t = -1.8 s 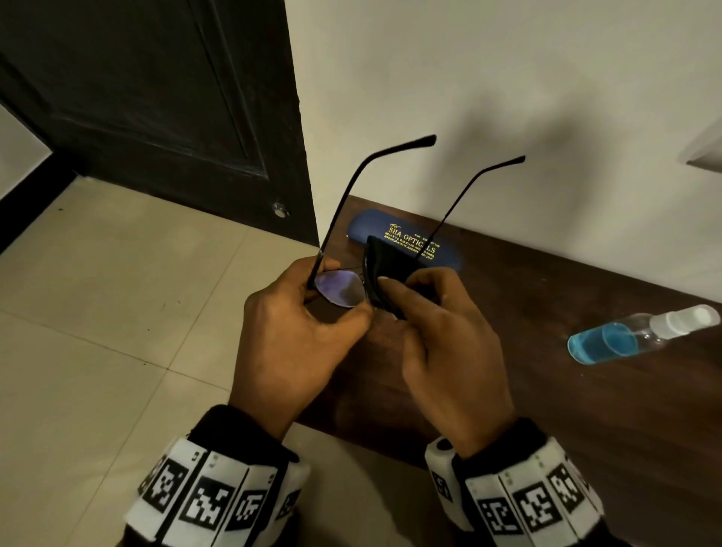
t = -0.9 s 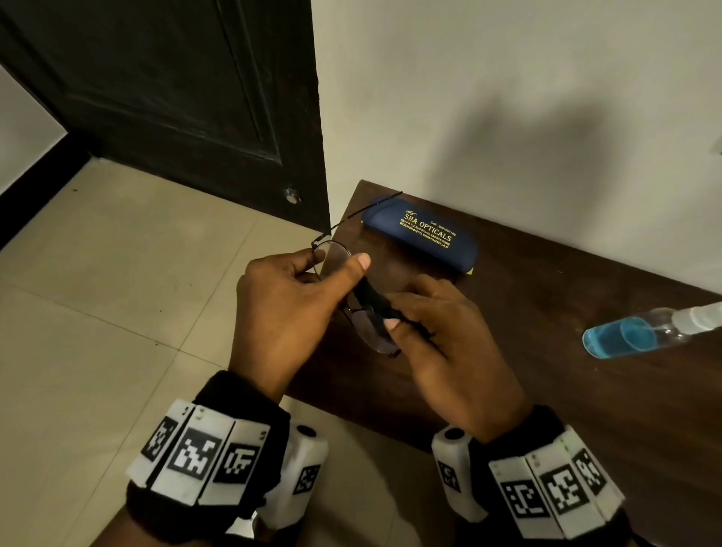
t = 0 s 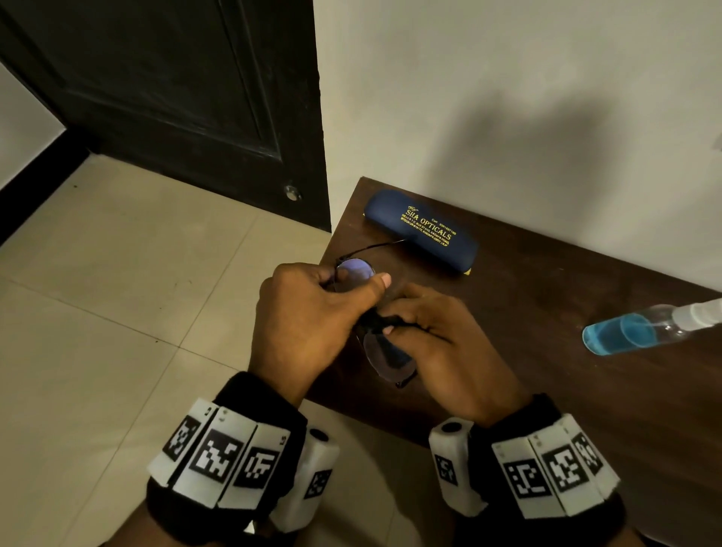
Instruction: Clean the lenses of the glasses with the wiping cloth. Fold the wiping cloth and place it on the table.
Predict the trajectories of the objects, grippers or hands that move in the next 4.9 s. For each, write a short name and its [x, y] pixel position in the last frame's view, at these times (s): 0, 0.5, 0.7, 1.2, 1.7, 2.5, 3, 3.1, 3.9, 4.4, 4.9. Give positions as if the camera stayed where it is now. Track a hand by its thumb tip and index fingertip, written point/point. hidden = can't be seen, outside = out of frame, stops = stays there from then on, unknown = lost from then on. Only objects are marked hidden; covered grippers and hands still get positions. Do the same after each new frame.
thin-framed eyeglasses: [365, 319] [366, 320] [362, 313] [366, 315] [365, 316] [351, 313] [396, 322] [423, 349] [384, 351] [399, 359] [407, 379]
black wiping cloth: [381, 328] [383, 325] [384, 316] [386, 319] [387, 321] [415, 311] [465, 317] [489, 327] [506, 377] [527, 396] [647, 438]
left hand: [390, 268]/[366, 281] [390, 266]/[370, 279] [382, 268]/[367, 274] [386, 268]/[368, 275] [389, 270]/[369, 274] [377, 270]/[353, 257] [422, 355]/[398, 303] [427, 376]/[416, 330] [408, 408]/[431, 379] [476, 406]/[458, 367] [582, 385]/[601, 392]
right hand: [387, 324]/[388, 344] [391, 326]/[386, 346] [399, 323]/[400, 345] [397, 320]/[394, 341] [396, 319]/[382, 335] [430, 285]/[414, 296] [486, 294]/[476, 302] [504, 301]/[499, 307] [521, 348]/[513, 348] [534, 360]/[527, 364] [643, 403]/[628, 391]

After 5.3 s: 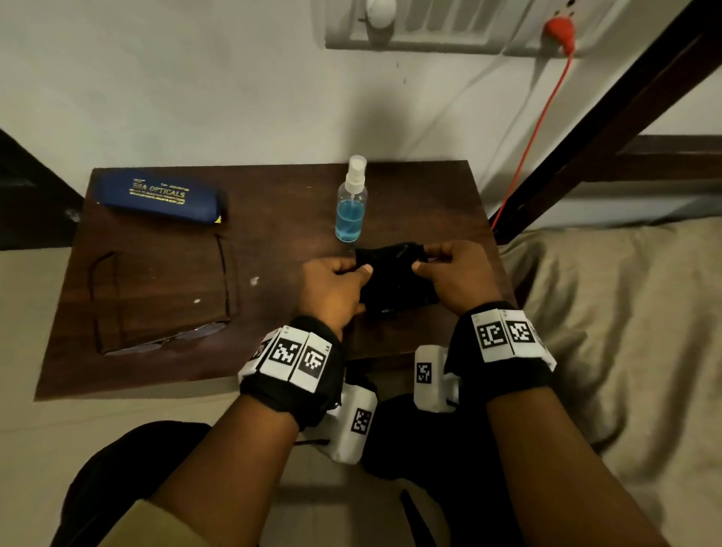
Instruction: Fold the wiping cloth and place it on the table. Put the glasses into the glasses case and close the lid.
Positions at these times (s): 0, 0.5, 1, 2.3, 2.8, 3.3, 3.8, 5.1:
thin-framed eyeglasses: [166, 329] [166, 329] [166, 329] [156, 326] [170, 309] [166, 302] [182, 309] [183, 312]
black wiping cloth: [395, 277] [415, 278] [366, 302] [194, 319] stops
left hand: [370, 266]/[371, 261] [389, 270]/[387, 265] [340, 272]/[338, 262] [82, 319]/[82, 312] [112, 307]/[121, 297] [118, 311]/[120, 311] [124, 312]/[130, 313] [117, 220]/[105, 190]
right hand: [414, 263]/[415, 253] [422, 269]/[433, 270] [375, 254]/[375, 258] [197, 286]/[196, 277] [200, 289]/[192, 288] [194, 272]/[196, 276] [199, 278]/[216, 287] [153, 194]/[148, 175]

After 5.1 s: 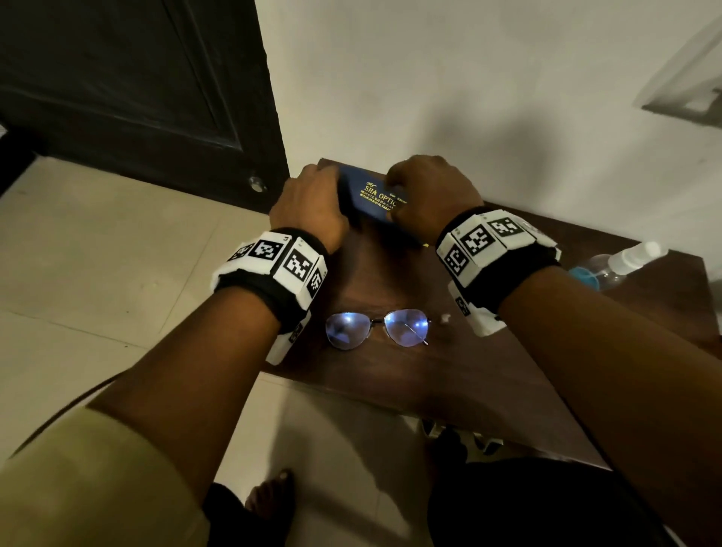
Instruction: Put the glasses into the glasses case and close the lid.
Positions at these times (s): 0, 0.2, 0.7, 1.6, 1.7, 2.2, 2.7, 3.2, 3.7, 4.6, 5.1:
thin-framed eyeglasses: [378, 327] [378, 327] [378, 327] [378, 327] [378, 327] [378, 327] [368, 326] [390, 277] [375, 268] [375, 267] hidden
blue glasses case: [372, 195] [372, 194] [365, 239] [370, 255] [370, 253] [367, 255] [374, 253] [365, 254] [355, 255] [371, 256] [373, 262]
left hand: [343, 216]/[339, 184] [346, 221]/[345, 175] [360, 270]/[344, 227] [350, 293]/[324, 225] [346, 296]/[321, 218] [338, 295]/[308, 212] [340, 293]/[307, 212] [340, 292]/[309, 211] [342, 291]/[311, 209] [345, 292]/[317, 221] [348, 281]/[333, 239]
right hand: [389, 204]/[386, 183] [379, 223]/[376, 180] [388, 264]/[374, 226] [383, 234]/[373, 220] [384, 220]/[377, 204] [381, 225]/[369, 217] [377, 315]/[364, 305] [401, 260]/[377, 258] [382, 253]/[362, 252] [418, 234]/[406, 208] [414, 298]/[403, 244]

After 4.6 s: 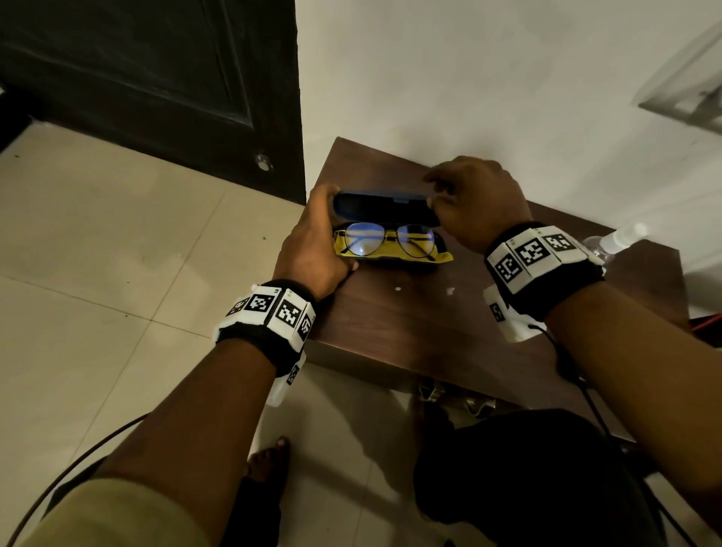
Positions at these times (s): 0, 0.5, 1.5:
left hand: [361, 261]/[339, 192] [364, 251]/[352, 211] [363, 248]/[364, 218]
right hand: [433, 209]/[422, 185] [423, 270]/[416, 221] [421, 265]/[423, 234]

